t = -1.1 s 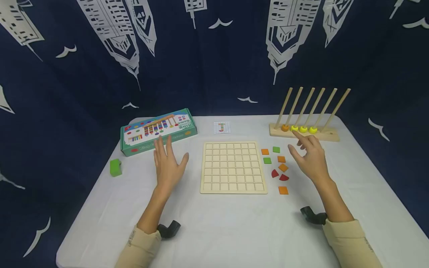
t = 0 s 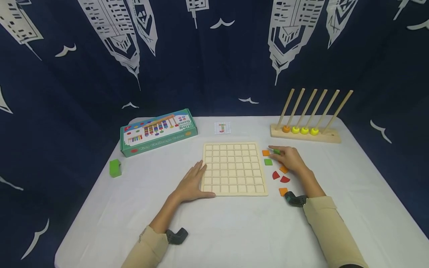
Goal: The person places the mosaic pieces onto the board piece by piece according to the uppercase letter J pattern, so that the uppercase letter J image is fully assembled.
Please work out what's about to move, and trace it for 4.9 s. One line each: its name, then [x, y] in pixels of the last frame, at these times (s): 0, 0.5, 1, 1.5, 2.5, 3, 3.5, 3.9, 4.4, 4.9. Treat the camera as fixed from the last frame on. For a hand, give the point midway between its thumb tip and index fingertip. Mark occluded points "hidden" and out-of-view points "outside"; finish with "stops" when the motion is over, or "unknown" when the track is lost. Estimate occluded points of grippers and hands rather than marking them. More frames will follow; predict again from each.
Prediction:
orange square tile: [265, 153] [266, 153] [254, 156] [230, 160] [223, 153] stops
green square tile: [277, 151] [277, 151] [277, 151] [277, 151] [277, 151] [277, 151] [277, 151] [277, 150] [264, 153] [244, 157]
right hand: [273, 151] [274, 153] [261, 156] [238, 159] [229, 153] [258, 151] [283, 148] [284, 151] [270, 154] [251, 156]

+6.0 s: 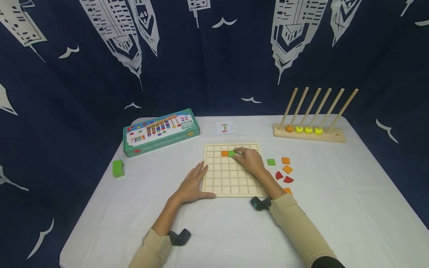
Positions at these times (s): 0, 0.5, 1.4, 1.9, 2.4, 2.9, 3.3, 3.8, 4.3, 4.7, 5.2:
orange square tile: [286, 161] [286, 161] [286, 161] [286, 161] [286, 161] [286, 161] [280, 156] [257, 160] [243, 155] stops
right hand: [238, 153] [238, 153] [240, 152] [267, 153] [293, 155] [293, 161] [288, 157] [264, 159] [250, 154] [246, 152] [247, 152]

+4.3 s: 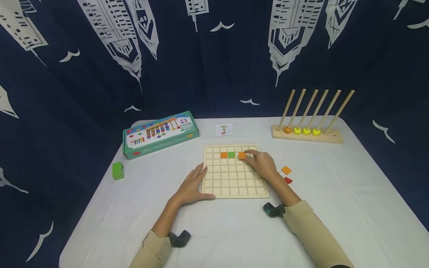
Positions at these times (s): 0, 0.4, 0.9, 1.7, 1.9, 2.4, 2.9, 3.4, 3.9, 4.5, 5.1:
orange square tile: [286, 170] [286, 170] [286, 170] [286, 170] [286, 170] [287, 169] [281, 165] [254, 163] [232, 160] stops
right hand: [249, 155] [245, 154] [245, 154] [276, 161] [285, 164] [292, 170] [287, 165] [260, 163] [239, 159] [238, 161] [245, 161]

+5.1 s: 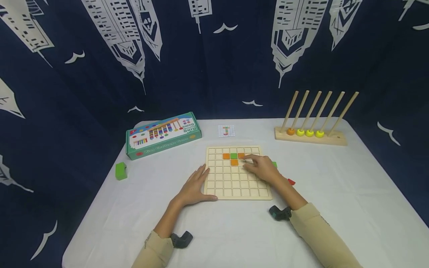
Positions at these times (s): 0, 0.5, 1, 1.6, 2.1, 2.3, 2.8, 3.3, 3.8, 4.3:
green square tile: [275, 165] [275, 165] [272, 164] [272, 165] [261, 163] [254, 163] [237, 167] [234, 169] stops
right hand: [247, 162] [271, 163] [278, 163] [279, 165] [267, 163] [259, 163] [243, 166] [240, 168] [244, 168] [275, 171]

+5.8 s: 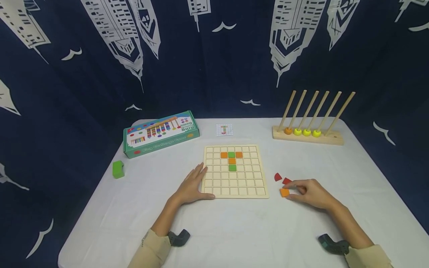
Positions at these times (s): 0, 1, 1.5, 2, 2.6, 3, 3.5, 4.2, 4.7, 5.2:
orange square tile: [285, 192] [240, 174] [233, 175] stops
red quarter-circle tile: [278, 177] [278, 177] [278, 177] [278, 177] [278, 177] [278, 176] [280, 173] [277, 174] [251, 176] [234, 182]
right hand: [290, 193] [244, 174] [238, 175] [244, 174] [274, 174] [280, 175] [287, 174] [280, 174] [255, 177] [238, 183]

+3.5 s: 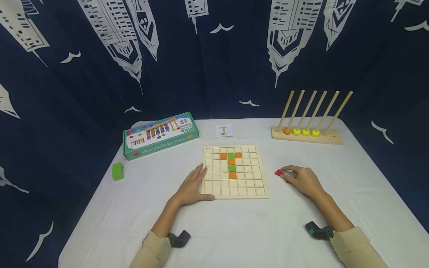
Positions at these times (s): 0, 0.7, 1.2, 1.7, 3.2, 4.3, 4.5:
red quarter-circle tile: [279, 173] [276, 174] [250, 176] [233, 182] stops
red quarter-circle tile: [287, 180] [287, 180] [287, 180] [287, 180] [287, 180] [277, 167] [276, 167]
right hand: [286, 173] [280, 174] [254, 177] [238, 183] [280, 180] [283, 167] [284, 169]

